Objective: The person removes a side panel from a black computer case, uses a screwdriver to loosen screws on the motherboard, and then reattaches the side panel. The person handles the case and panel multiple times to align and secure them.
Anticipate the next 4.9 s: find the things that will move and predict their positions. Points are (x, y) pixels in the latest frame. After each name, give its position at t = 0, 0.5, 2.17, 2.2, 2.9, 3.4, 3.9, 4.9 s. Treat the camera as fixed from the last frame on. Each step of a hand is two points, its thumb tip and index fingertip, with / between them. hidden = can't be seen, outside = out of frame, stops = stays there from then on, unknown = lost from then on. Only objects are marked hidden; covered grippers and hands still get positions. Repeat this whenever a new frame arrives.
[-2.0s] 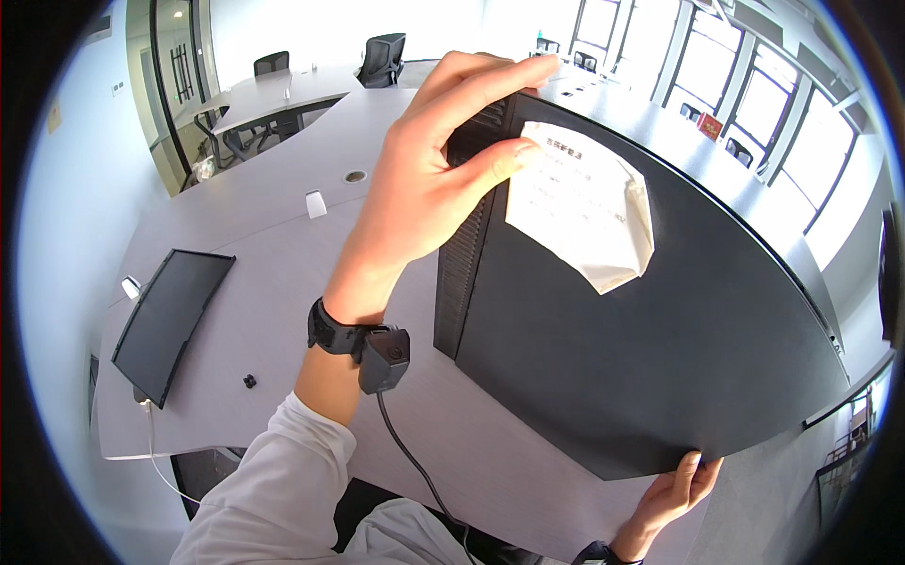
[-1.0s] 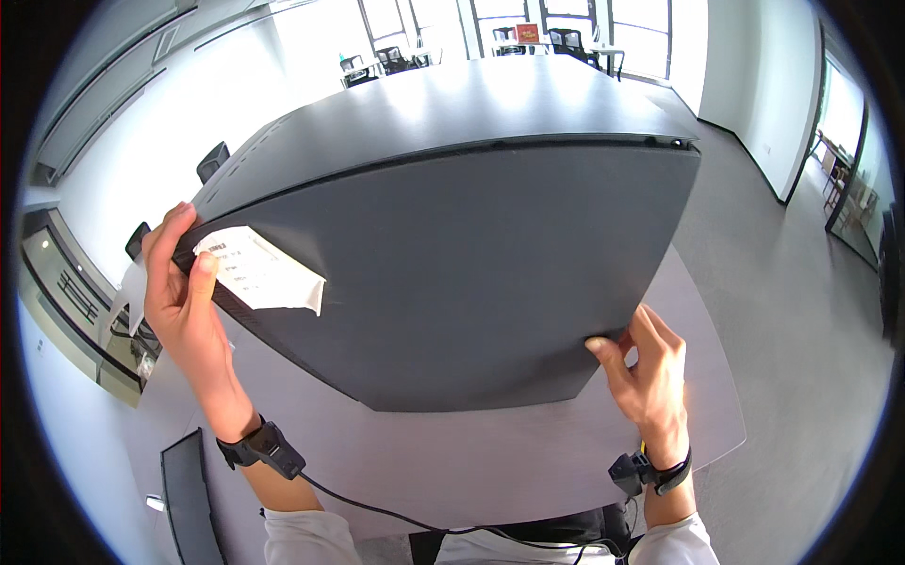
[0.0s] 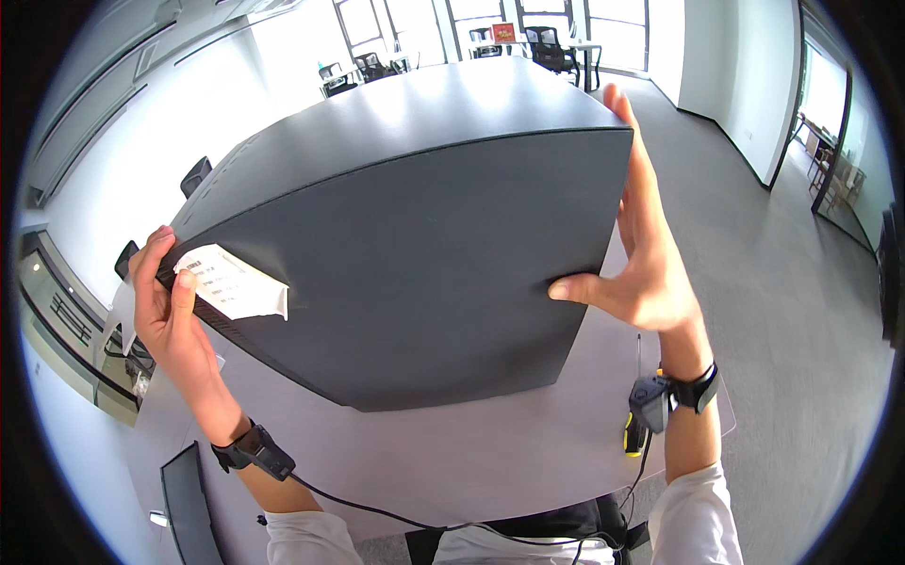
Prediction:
black computer side panel with white label: (421, 268) (365, 287) (331, 294) (331, 294) (326, 304) (316, 347) (319, 342) (328, 294)
left hand: (182, 273)/(170, 235) (189, 264)/(173, 228) (205, 258)/(169, 239) (206, 258)/(170, 238) (213, 258)/(177, 234) (216, 253)/(183, 236) (211, 255)/(183, 242) (198, 261)/(175, 244)
right hand: (551, 286)/(609, 98) (548, 261)/(585, 75) (563, 224)/(633, 87) (563, 225)/(633, 86) (585, 245)/(658, 89) (640, 334)/(727, 316) (636, 312)/(680, 274) (567, 176)/(631, 76)

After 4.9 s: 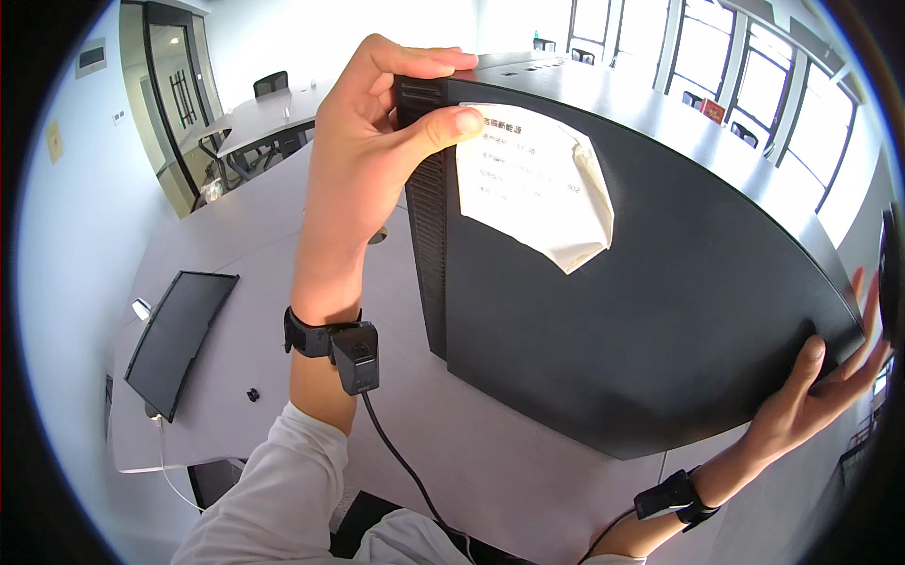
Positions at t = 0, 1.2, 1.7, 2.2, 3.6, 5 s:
black computer side panel with white label: (636, 282) (617, 314) (629, 298) (620, 320) (616, 332) (623, 298)
left hand: (457, 117)/(449, 77) (470, 338)/(443, 278) (484, 334)/(446, 284) (489, 330)/(449, 290) (470, 351)/(439, 307) (465, 362)/(439, 326)
right hand: (825, 330)/(878, 292) (831, 318)/(842, 296) (788, 341)/(829, 318) (661, 417)/(717, 377) (632, 424)/(701, 399) (804, 318)/(840, 279)

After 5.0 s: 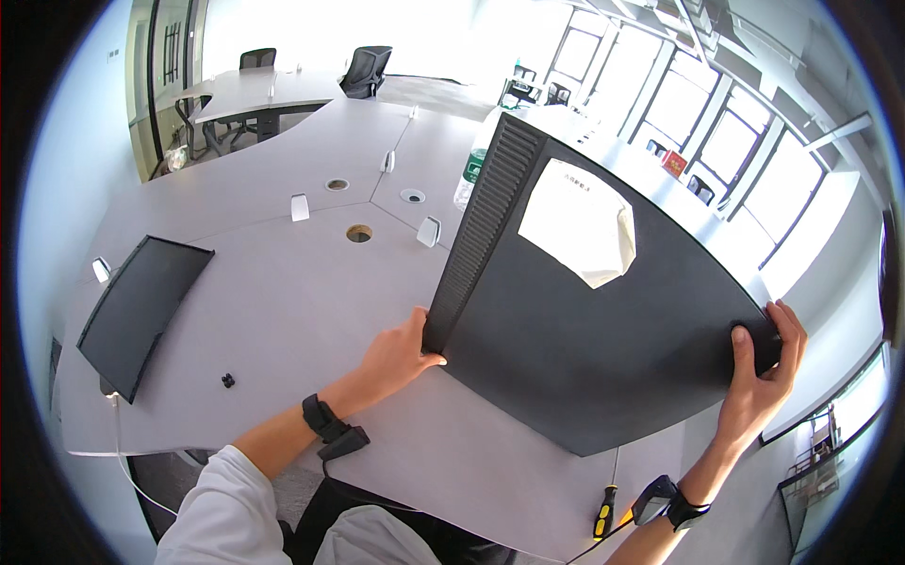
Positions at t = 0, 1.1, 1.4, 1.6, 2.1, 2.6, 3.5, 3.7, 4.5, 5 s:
black computer side panel with white label: (601, 308) (615, 321) (621, 325) (626, 341) (641, 342) (641, 325) (616, 322) (616, 321) (617, 311) (622, 312)
left hand: (444, 359)/(423, 324) (522, 226)/(503, 121) (524, 228)/(521, 136) (532, 243)/(529, 176) (538, 252)/(537, 186) (525, 230)/(532, 160) (513, 226)/(517, 161) (513, 224)/(517, 160) (541, 223)/(516, 105) (527, 201)/(565, 144)
right hand: (741, 329)/(770, 304) (728, 358)/(765, 355) (735, 364)/(768, 361) (743, 383)/(765, 378) (762, 395)/(774, 388) (767, 381)/(776, 374) (756, 378)/(772, 369) (755, 376)/(774, 367) (763, 355)/(789, 337) (769, 353)/(789, 335)

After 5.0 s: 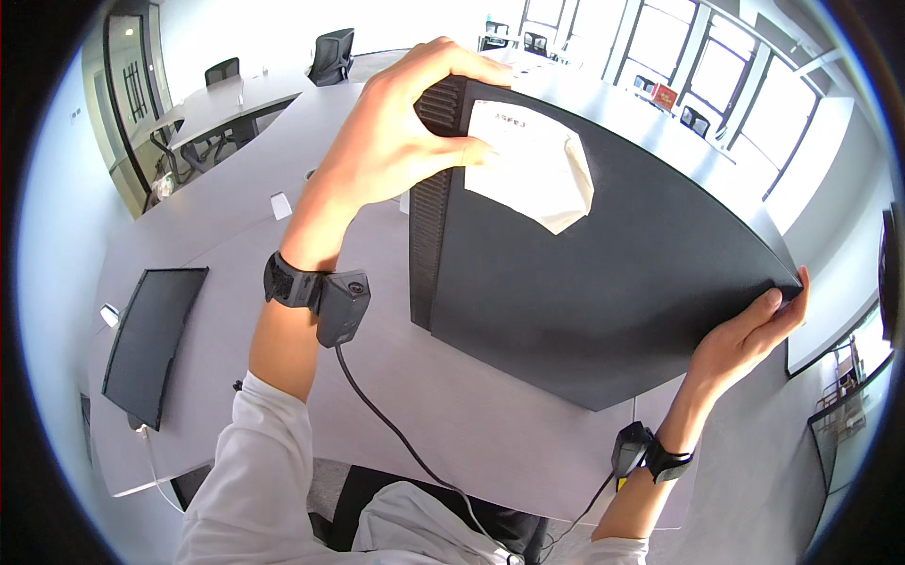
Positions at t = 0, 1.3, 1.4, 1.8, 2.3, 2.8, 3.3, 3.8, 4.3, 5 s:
black computer side panel with white label: (601, 257) (587, 295) (586, 294) (584, 300) (586, 296) (588, 285) (587, 291) (592, 314) (584, 317) (612, 269)
right hand: (780, 290)/(801, 269) (588, 376)/(648, 366) (588, 376)/(647, 368) (590, 374)/(648, 367) (590, 371)/(654, 362) (596, 374)/(658, 365) (611, 381)/(655, 378) (611, 399)/(661, 390) (599, 409)/(648, 399) (590, 418)/(652, 402)

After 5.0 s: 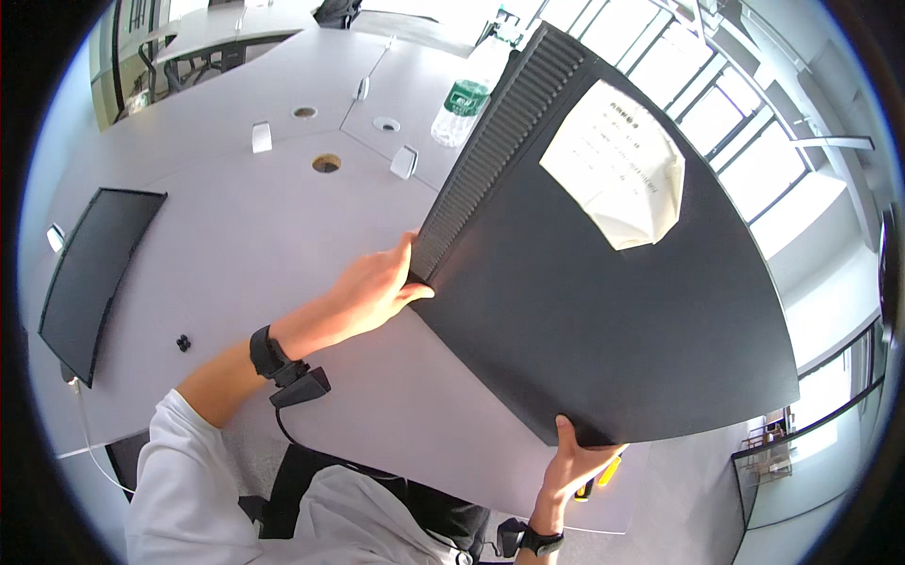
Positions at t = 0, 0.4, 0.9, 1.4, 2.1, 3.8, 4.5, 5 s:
black computer side panel with white label: (615, 275) (605, 281) (621, 286) (621, 276) (629, 279) (631, 332) (621, 281) (618, 279)
left hand: (428, 290)/(420, 236) (552, 120)/(565, 18) (573, 87)/(605, 61) (556, 51)/(578, 33) (539, 42)/(567, 26) (545, 144)/(532, 7) (542, 134)/(524, 5) (530, 126)/(517, 2)
right hand: (561, 420)/(623, 412) (556, 421)/(622, 414) (551, 417)/(616, 410) (555, 405)/(611, 399) (560, 400)/(600, 407) (522, 459)/(577, 450) (559, 416)/(601, 406) (568, 398)/(620, 388)

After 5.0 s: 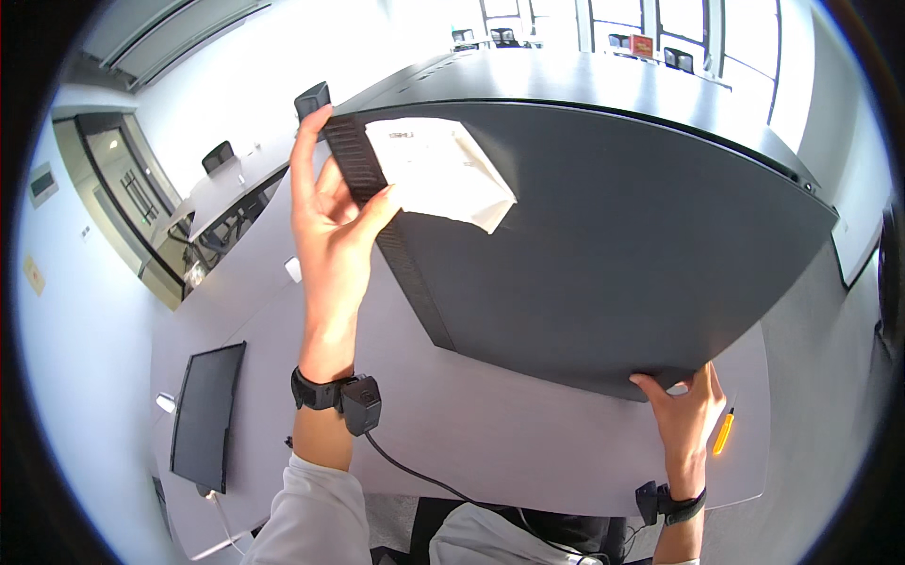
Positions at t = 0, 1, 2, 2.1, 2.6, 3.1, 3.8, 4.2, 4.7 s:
black computer side panel with white label: (587, 247) (585, 249) (590, 278) (593, 275) (599, 261) (597, 220) (592, 232) (598, 256) (607, 266)
left hand: (399, 186)/(325, 111) (387, 183)/(318, 116) (460, 317)/(414, 248) (461, 333)/(418, 271) (461, 336)/(422, 291) (467, 340)/(427, 300) (471, 343)/(426, 290) stops
right hand: (634, 377)/(687, 343) (645, 359)/(695, 296) (664, 340)/(704, 287) (662, 340)/(706, 284) (661, 343)/(713, 287) (662, 352)/(710, 293) (666, 344)/(721, 289) (669, 340)/(716, 286) (665, 342)/(704, 294)

